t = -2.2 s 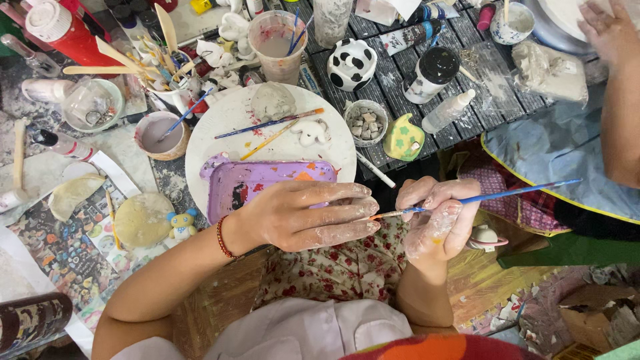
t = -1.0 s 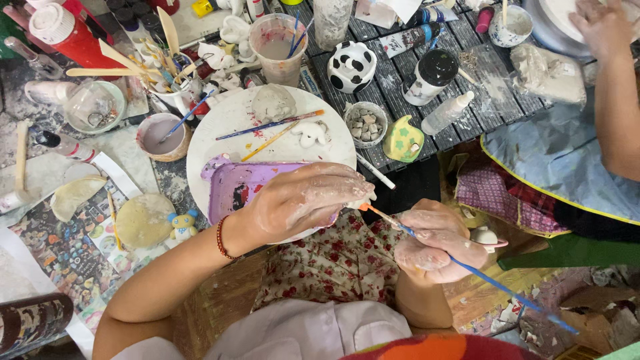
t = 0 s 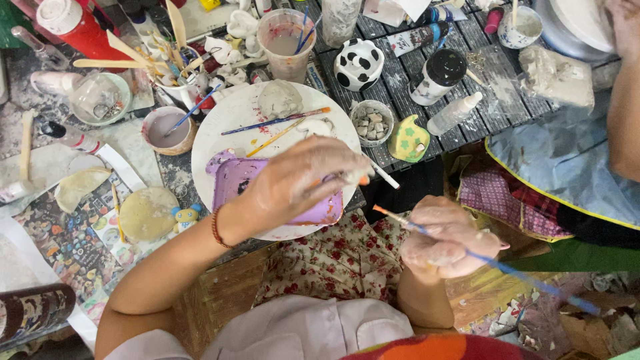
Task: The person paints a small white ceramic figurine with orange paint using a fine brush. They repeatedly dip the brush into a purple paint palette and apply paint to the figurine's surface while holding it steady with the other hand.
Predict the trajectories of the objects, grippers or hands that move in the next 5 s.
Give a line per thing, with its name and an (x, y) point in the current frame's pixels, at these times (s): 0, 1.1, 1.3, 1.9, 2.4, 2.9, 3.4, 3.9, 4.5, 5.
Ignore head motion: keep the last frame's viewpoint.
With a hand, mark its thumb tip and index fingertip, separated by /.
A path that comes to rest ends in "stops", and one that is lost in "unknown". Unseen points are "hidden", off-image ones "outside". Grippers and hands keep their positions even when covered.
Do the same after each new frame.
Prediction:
small white ceramic figurine with orange paint: (358, 177) (327, 122) (339, 137) (383, 241) (390, 274) (397, 260) (377, 265) (384, 259) stops
fine paintbrush with long blue handle: (484, 259) (357, 173) (434, 191) (485, 269) (497, 307) (496, 300) (467, 319) (470, 310) (456, 323) (454, 316)
left hand: (351, 188)/(361, 161) (326, 137)/(324, 92) (337, 151)/(336, 107) (380, 255)/(390, 222) (385, 285)/(395, 260) (394, 271)/(405, 253) (370, 277)/(380, 257) (374, 271)/(388, 246) stops
right hand: (454, 240)/(456, 227) (335, 180)/(337, 176) (420, 186)/(409, 180) (465, 270)/(467, 261) (479, 293)/(488, 290) (489, 293)/(479, 283) (447, 316)/(445, 312) (444, 302)/(443, 288) (427, 309)/(431, 294) (424, 300)/(425, 288)

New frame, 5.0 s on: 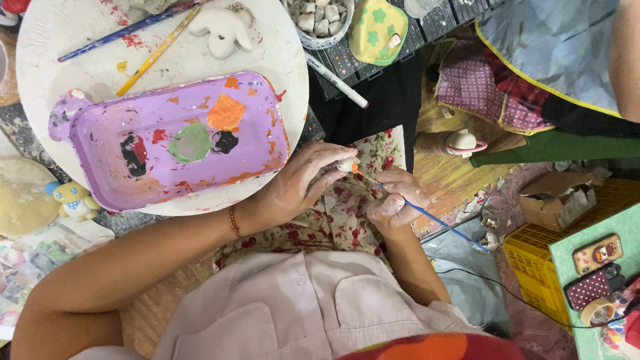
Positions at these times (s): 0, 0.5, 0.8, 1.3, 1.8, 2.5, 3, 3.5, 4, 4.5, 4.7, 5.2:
fine paintbrush with long blue handle: (421, 210) (421, 208) (424, 216) (410, 217) (412, 215) (413, 218) (428, 197) (439, 190) (435, 191) (437, 191) stops
left hand: (341, 179)/(350, 152) (341, 177)/(350, 152) (339, 173)/(345, 146) (338, 171)/(343, 143) (339, 170)/(342, 142) (340, 174)/(343, 141) (341, 174)/(343, 140) (344, 175)/(346, 141) (346, 177)/(351, 141) (347, 178)/(356, 138) stops
right hand: (392, 199)/(393, 186) (389, 196)/(394, 183) (399, 208)/(405, 193) (383, 201)/(384, 195) (383, 200)/(389, 191) (388, 198)/(386, 192) (411, 190)/(411, 181) (413, 183)/(414, 176) (416, 186)/(412, 176) (412, 185)/(408, 177) stops

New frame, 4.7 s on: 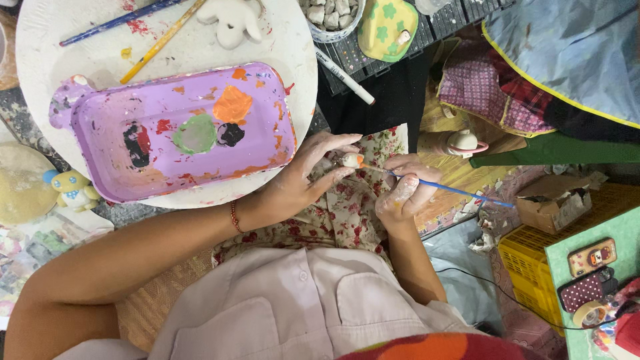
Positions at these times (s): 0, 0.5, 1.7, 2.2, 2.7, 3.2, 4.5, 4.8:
right hand: (408, 178)/(407, 171) (407, 179)/(406, 170) (412, 183)/(408, 173) (406, 190)/(404, 178) (408, 191)/(403, 180) (408, 190)/(409, 179) (412, 190)/(410, 182) (424, 180)/(415, 173)

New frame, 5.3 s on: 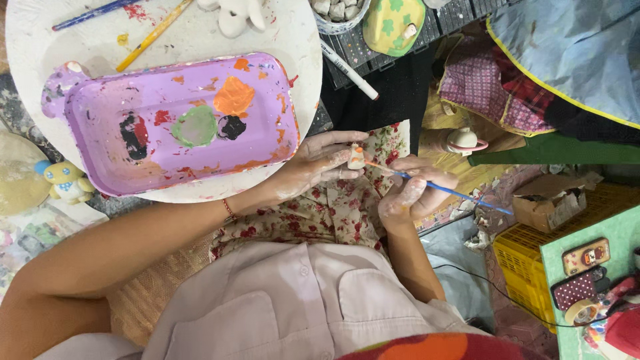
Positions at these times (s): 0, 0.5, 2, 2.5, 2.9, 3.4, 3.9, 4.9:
fine paintbrush with long blue handle: (437, 187) (433, 196) (430, 198) (429, 196) (428, 200) (430, 207) (428, 211) (423, 212)
right hand: (416, 185)/(422, 174) (404, 187)/(412, 177) (400, 189)/(408, 175) (404, 184)/(411, 175) (404, 186)/(413, 179) (407, 193)/(414, 186) (403, 195)/(403, 188) (396, 199)/(403, 188)

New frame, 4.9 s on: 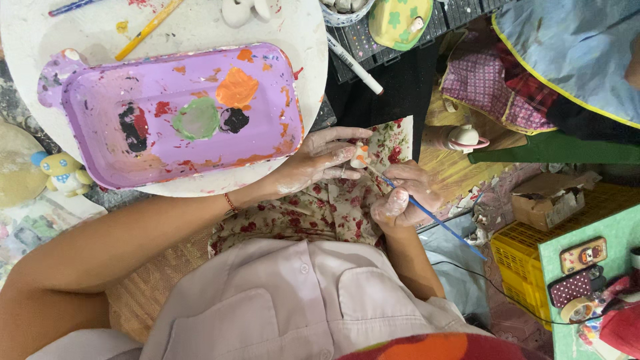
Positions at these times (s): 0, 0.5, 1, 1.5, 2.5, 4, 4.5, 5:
small white ceramic figurine with orange paint: (360, 156) (361, 157) (361, 157) (362, 158) (363, 158) (362, 158) (369, 180) (369, 174)
fine paintbrush with long blue handle: (425, 211) (427, 215) (430, 208) (429, 210) (435, 211) (433, 215) (462, 188) (463, 213)
left hand: (350, 149)/(369, 135) (351, 150)/(370, 136) (351, 150)/(370, 137) (351, 150)/(370, 137) (352, 151)/(371, 138) (353, 151)/(370, 137) (360, 191)/(374, 169) (357, 188)/(367, 160)
right hand: (398, 197)/(405, 186) (401, 200)/(402, 190) (405, 197)/(407, 188) (397, 200)/(407, 187) (412, 198)/(414, 191) (404, 201)/(402, 195) (458, 185)/(451, 179) (442, 204)/(442, 195)

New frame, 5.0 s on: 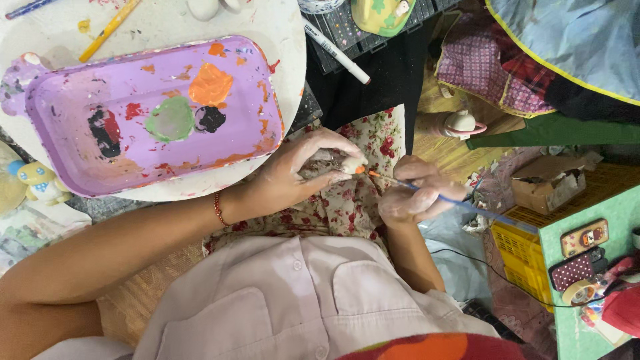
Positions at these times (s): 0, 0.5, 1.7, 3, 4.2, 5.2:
fine paintbrush with long blue handle: (452, 201) (434, 216) (431, 148) (450, 185) (429, 204) (423, 210)
left hand: (342, 180)/(351, 150) (337, 178)/(349, 150) (339, 176)/(353, 154) (341, 174)/(351, 146) (338, 168)/(346, 140) (337, 167)/(345, 138)
right hand: (430, 193)/(430, 183) (406, 204)/(410, 189) (420, 144)/(412, 147) (408, 185)/(421, 171) (399, 187)/(400, 179) (394, 199)/(394, 184)

